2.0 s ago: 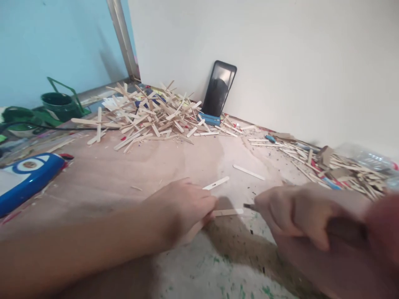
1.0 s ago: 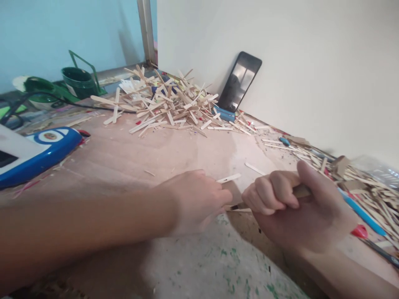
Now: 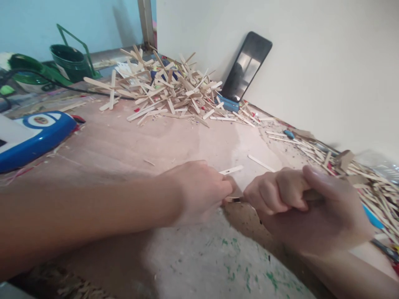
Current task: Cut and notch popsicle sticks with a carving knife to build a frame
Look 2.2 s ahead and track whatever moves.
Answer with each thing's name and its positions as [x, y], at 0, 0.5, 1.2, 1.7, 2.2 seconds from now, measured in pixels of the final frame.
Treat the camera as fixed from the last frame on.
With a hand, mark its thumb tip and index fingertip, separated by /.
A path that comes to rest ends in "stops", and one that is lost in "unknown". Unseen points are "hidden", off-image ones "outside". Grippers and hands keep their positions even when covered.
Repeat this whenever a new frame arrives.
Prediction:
wood-handled carving knife: [281, 199] [282, 194] [277, 187] [280, 195] [280, 227]
right hand: [308, 153]/[307, 210] [301, 164]/[307, 213] [293, 161]/[294, 195] [291, 167]/[294, 201] [314, 173]/[286, 208]

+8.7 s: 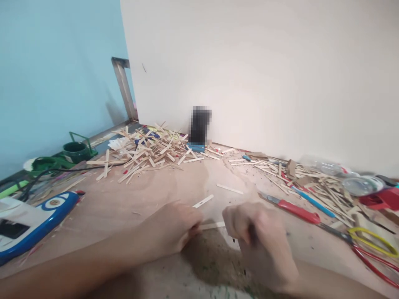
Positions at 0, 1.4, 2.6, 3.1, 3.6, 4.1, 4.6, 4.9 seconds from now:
wood-handled carving knife: [248, 229] [218, 211] [213, 211] [221, 218] [231, 210] [234, 207] [234, 208] [232, 205]
right hand: [244, 202]/[231, 217] [218, 177]/[231, 211] [215, 178]/[231, 212] [213, 185]/[232, 217] [222, 185]/[231, 220] [219, 189]/[230, 221] [226, 189]/[231, 221] [236, 179]/[238, 214]

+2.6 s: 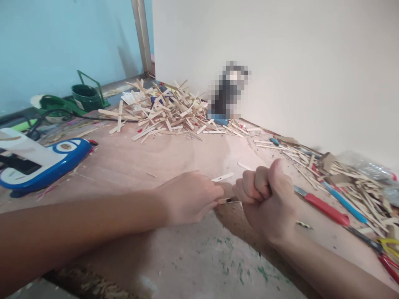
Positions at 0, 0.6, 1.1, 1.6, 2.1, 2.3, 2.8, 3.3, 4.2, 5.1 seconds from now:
wood-handled carving knife: [252, 194] [261, 203] [278, 198] [282, 194] [284, 196] [284, 192] [288, 203] [272, 192] [269, 192] [257, 193]
plain wooden popsicle stick: [224, 201] [222, 201] [227, 204] [227, 204] [227, 204] [227, 205] [231, 216] [234, 214] [229, 220] [230, 220]
right hand: [279, 152]/[269, 199] [268, 162]/[268, 204] [281, 164]/[266, 207] [275, 168]/[264, 207] [289, 171]/[267, 208] [319, 158]/[279, 203] [339, 160]/[296, 220] [296, 153]/[281, 206] [284, 155]/[279, 207] [266, 161]/[269, 200]

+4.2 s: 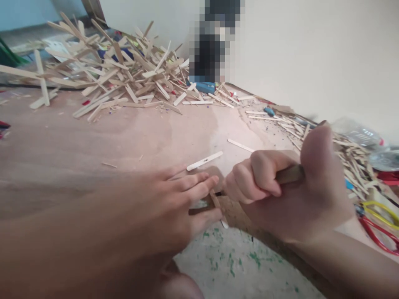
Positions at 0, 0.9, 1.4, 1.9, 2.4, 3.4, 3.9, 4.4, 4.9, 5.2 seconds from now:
wood-handled carving knife: [274, 179] [256, 183] [259, 188] [250, 181] [256, 190] [245, 193] [248, 219] [255, 197] [248, 188] [246, 186]
left hand: [199, 244]/[221, 216] [203, 293]/[217, 214] [212, 291]/[219, 212] [208, 284]/[211, 224] [210, 279]/[216, 216] [216, 275]/[204, 221] unknown
right hand: [317, 112]/[286, 197] [279, 127]/[273, 190] unknown

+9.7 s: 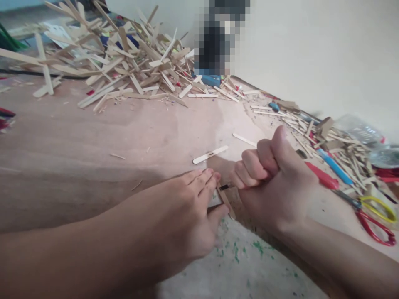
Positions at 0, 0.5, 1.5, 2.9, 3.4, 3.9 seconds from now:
wood-handled carving knife: [265, 169] [279, 161] [277, 156] [276, 193] [266, 178] [266, 180]
plain wooden popsicle stick: [226, 201] [224, 200] [223, 192] [224, 190] [217, 191] [217, 190]
left hand: [215, 223]/[221, 205] [210, 220]/[222, 202] [206, 186]/[202, 202] [184, 196]/[198, 206] [192, 191]/[198, 204] [200, 188]/[199, 203]
right hand: [279, 127]/[274, 174] [293, 108]/[296, 170] [247, 152]/[253, 175] [248, 197]/[244, 192] [248, 172]/[253, 197] [253, 168]/[248, 184]

